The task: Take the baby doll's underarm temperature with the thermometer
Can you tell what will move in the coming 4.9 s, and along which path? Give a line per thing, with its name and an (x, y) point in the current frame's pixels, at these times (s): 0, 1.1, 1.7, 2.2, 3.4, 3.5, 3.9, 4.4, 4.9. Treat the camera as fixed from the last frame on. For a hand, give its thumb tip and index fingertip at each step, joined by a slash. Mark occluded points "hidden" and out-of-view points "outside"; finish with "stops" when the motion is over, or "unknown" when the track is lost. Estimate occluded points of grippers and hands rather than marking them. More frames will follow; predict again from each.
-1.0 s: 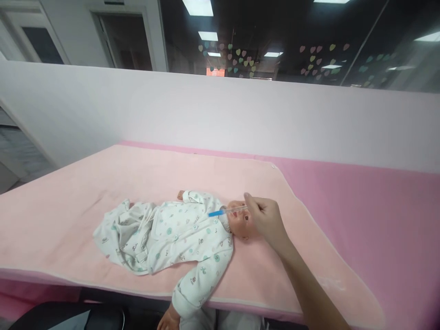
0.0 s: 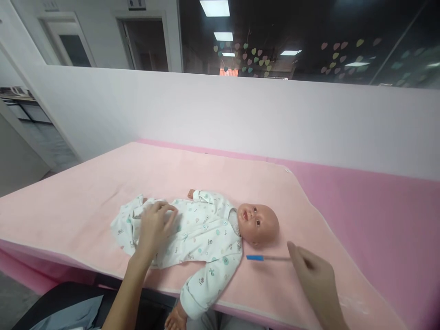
glass thermometer with blue end: (269, 258) (257, 275) stops
left hand: (176, 211)/(177, 212) (226, 221)/(230, 225) (229, 226)/(231, 224) (227, 224)/(226, 223) (208, 234)/(210, 230) (206, 232)/(209, 229) (195, 236)/(197, 231) (185, 233)/(186, 236) (189, 240)/(191, 234)
right hand: (289, 242)/(304, 271) (228, 219)/(235, 224) (228, 224)/(238, 228) (231, 224)/(242, 235) (212, 232)/(215, 237) (214, 232)/(216, 239) (216, 239)/(225, 246) (221, 233)/(228, 243) (221, 236)/(229, 245)

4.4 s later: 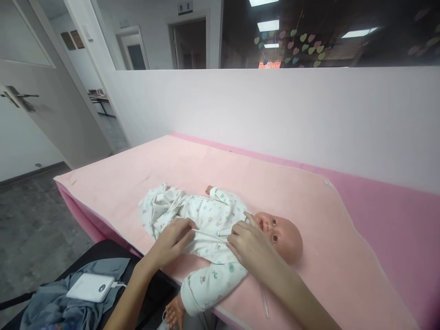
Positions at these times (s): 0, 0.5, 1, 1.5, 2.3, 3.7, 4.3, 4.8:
glass thermometer with blue end: (265, 300) (265, 300) (265, 300) (265, 300) (260, 281) hidden hidden hidden
left hand: (195, 228)/(196, 231) (198, 236)/(201, 230) (194, 234)/(195, 233) (193, 218)/(200, 210) (233, 217)/(232, 222) (223, 191)/(226, 198) (225, 192)/(219, 202) (225, 191)/(218, 203)
right hand: (230, 238)/(236, 250) (229, 241)/(236, 253) (230, 242)/(238, 255) (241, 232)/(242, 236) (268, 292)/(266, 304) (246, 222)/(240, 227) (261, 207)/(258, 216) (263, 205)/(259, 219)

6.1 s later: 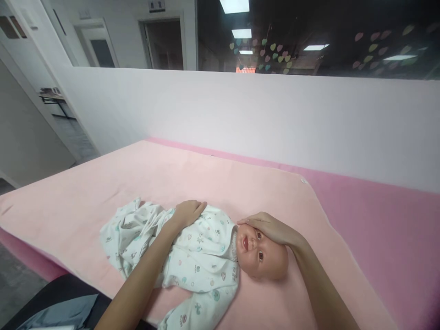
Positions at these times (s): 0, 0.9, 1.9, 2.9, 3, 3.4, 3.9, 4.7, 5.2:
glass thermometer with blue end: hidden hidden hidden (219, 225) (233, 251) (262, 317) (238, 289) stops
baby doll in white patterned onesie: (194, 249) (193, 250) (192, 249) (190, 250) (189, 251) (185, 255) (182, 254) (189, 249) (189, 249)
left hand: (206, 202)/(200, 215) (214, 252)/(218, 241) (215, 243)/(218, 244) (212, 218)/(215, 218) (218, 227)/(222, 227) (223, 248)/(226, 244) (221, 241)/(224, 239) stops
right hand: (247, 217)/(240, 229) (244, 220)/(243, 235) (239, 233)/(237, 227) (250, 220)/(248, 233) (266, 245)/(262, 255) outside (236, 277)/(239, 288) (222, 246)/(217, 239) (220, 247)/(218, 241)

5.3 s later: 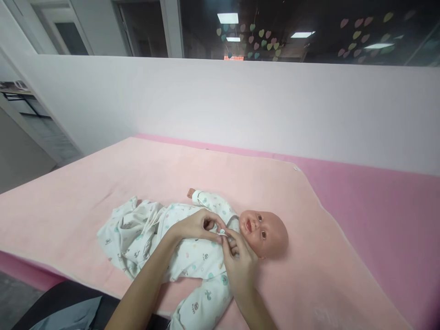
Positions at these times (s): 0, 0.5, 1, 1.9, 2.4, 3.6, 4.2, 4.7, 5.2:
left hand: (223, 238)/(226, 231) (217, 231)/(220, 233) (217, 232)/(220, 229) (205, 238)/(209, 230) (204, 239)/(210, 232) (203, 241)/(208, 239) stops
right hand: (226, 236)/(224, 230) (226, 236)/(224, 238) (223, 237)/(221, 232) (209, 237)/(204, 236) (210, 235)/(208, 235) (209, 238)/(205, 235) (210, 240)/(204, 236) (211, 240)/(206, 237) (210, 238)/(208, 234)

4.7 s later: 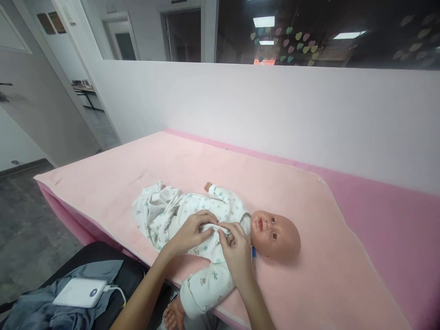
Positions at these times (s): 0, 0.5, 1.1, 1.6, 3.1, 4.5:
left hand: (215, 228)/(219, 228) (214, 226)/(219, 228) (215, 222)/(217, 227) (193, 231)/(199, 225) (193, 227)/(200, 227) (194, 229)/(198, 229)
right hand: (223, 229)/(219, 226) (222, 227)/(221, 223) (219, 231)/(215, 223) (198, 226)/(194, 222) (204, 223)/(201, 227) (229, 258)/(227, 252)

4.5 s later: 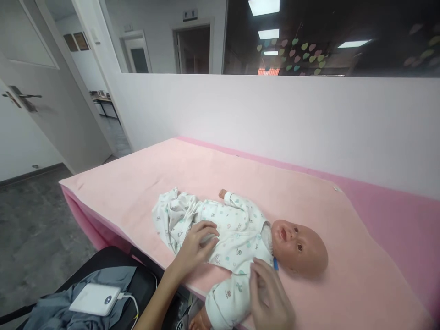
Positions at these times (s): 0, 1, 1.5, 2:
glass thermometer with blue end: (276, 267) (294, 232) (300, 261) hidden
left hand: (215, 238)/(219, 238) (209, 225)/(212, 224) (209, 225)/(212, 224) (241, 229)/(245, 227)
right hand: (255, 271)/(253, 264) (326, 230)/(356, 265) (331, 257)/(363, 302) unknown

